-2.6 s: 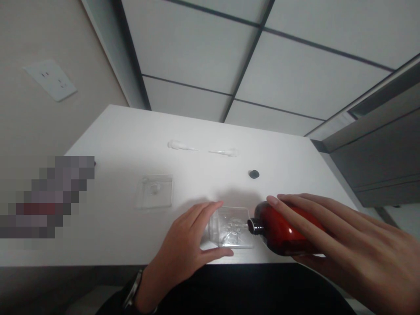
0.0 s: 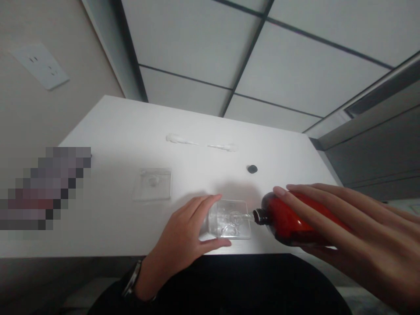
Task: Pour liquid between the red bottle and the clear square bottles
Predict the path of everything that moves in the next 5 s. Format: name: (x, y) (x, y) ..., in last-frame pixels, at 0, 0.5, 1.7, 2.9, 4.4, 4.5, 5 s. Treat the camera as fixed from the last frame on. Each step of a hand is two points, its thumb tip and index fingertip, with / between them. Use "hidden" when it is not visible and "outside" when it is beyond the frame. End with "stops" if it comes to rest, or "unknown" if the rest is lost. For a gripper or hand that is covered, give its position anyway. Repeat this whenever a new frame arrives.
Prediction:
red bottle: (293, 218) (297, 218) (300, 219) (292, 217) (284, 218) stops
right hand: (318, 228)/(280, 196) (323, 229)/(287, 198) (334, 227)/(287, 200) (325, 225)/(277, 199) (308, 226)/(266, 200) (310, 226)/(266, 199) (316, 226)/(263, 202)

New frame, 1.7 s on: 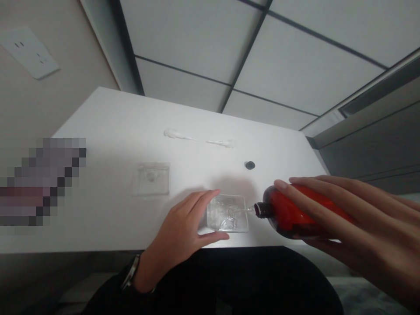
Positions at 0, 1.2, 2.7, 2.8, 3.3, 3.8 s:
red bottle: (297, 212) (289, 211) (281, 211) (280, 211) stops
right hand: (328, 220)/(285, 193) (319, 217)/(275, 193) (304, 219)/(264, 193) (305, 219)/(264, 193) (311, 219)/(262, 195) (313, 219)/(259, 198)

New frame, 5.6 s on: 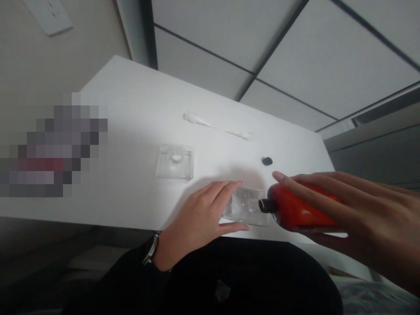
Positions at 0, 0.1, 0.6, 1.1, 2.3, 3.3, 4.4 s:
red bottle: hidden (299, 208) (326, 211) (300, 213) (297, 203) (304, 205) (279, 165)
clear square bottle: (246, 207) (246, 206) (241, 204) (241, 204) (241, 204) (227, 176) (224, 161)
clear square bottle: (175, 163) (175, 163) (175, 163) (166, 162) (215, 195) (197, 167) (195, 153)
left hand: (250, 229)/(244, 185) (249, 228)/(243, 185) (219, 213)/(224, 175) (168, 165)/(169, 141) (232, 207)/(238, 182) (220, 173)/(224, 156) (198, 134)/(195, 111)

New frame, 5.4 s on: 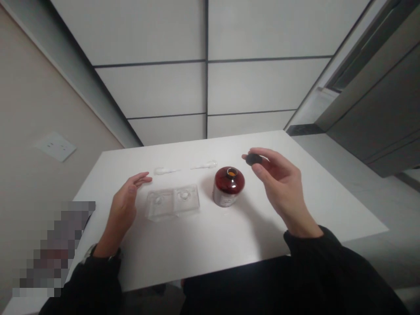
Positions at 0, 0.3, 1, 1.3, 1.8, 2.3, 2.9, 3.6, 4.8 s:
black bottle cap: (253, 159) (237, 168) (230, 177) (232, 178) (232, 173) (231, 170) hidden hidden (232, 175)
clear plastic dropper: (165, 171) (165, 171) (165, 171) (165, 171) (165, 171) hidden hidden hidden (156, 169)
left hand: (133, 182)/(146, 175) (136, 183)/(148, 176) (137, 187)/(151, 181) (138, 188)/(152, 182) (134, 184)/(142, 177) (240, 180)/(236, 169) (243, 176)/(244, 163) (237, 172)/(240, 170) (155, 172)/(154, 170)
right hand: (249, 166)/(249, 152) (235, 173)/(239, 165) (228, 183)/(226, 173) (227, 189)/(231, 176) (224, 184)/(232, 170) (226, 184)/(230, 163) (225, 184)/(234, 162) (225, 185)/(233, 165) (213, 168)/(212, 165)

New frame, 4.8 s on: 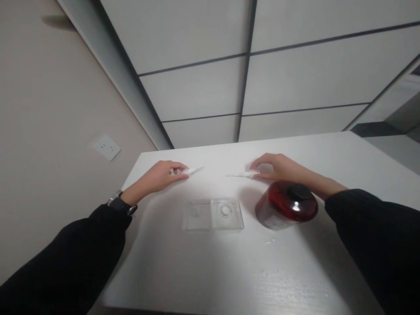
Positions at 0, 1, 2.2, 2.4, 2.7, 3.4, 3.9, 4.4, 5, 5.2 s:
clear plastic dropper: (188, 171) (178, 197) (194, 205) stops
clear plastic dropper: (245, 175) (230, 191) (225, 204) stops
crumpled white tissue: (397, 254) (397, 254) (397, 254) (397, 254) (382, 252) (248, 261) (173, 268) (349, 262) (237, 256) (401, 267)
left hand: (189, 176)/(186, 172) (160, 202)/(189, 204) (131, 225)/(152, 202) (137, 253)/(146, 224) (154, 247)/(162, 232) (153, 249)/(162, 233) (148, 249)/(160, 234) (150, 246)/(158, 233) (151, 242)/(157, 232) (152, 241)/(158, 231)
right hand: (253, 176)/(251, 171) (239, 196)/(226, 199) (313, 223)/(293, 205) outside/(383, 243) (377, 283)/(361, 238) outside/(245, 266) outside/(168, 270) (301, 304)/(326, 249) outside/(234, 257) (336, 295)/(355, 248)

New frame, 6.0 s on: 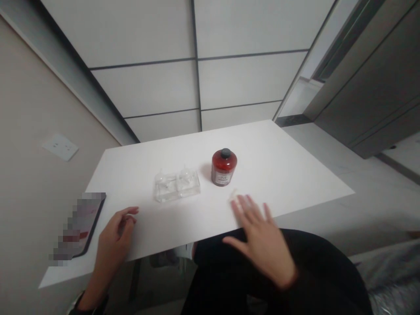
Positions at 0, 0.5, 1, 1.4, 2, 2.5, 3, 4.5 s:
red bottle: (223, 167) (223, 167) (223, 167) (223, 167) (220, 158) (212, 147) (199, 114) (200, 129)
black bottle cap: (225, 153) (225, 153) (225, 153) (225, 153) (223, 141) (212, 133) (184, 96) (190, 113)
crumpled white tissue: (234, 198) (159, 230) (280, 173) (277, 175) (219, 185) (248, 162) (215, 179) (222, 158)
left hand: (131, 217)/(136, 212) (132, 218)/(136, 212) (130, 218)/(134, 212) (212, 167)/(230, 143) (226, 146)/(226, 145) (218, 144)/(217, 133) (200, 109)/(197, 93) (204, 128)/(201, 112)
right hand: (223, 238)/(233, 201) (124, 300)/(151, 230) (270, 188)/(277, 173) (260, 189)/(273, 173) (204, 224)/(215, 191) (232, 179)/(242, 163) (220, 199)/(213, 182) (224, 181)/(223, 162)

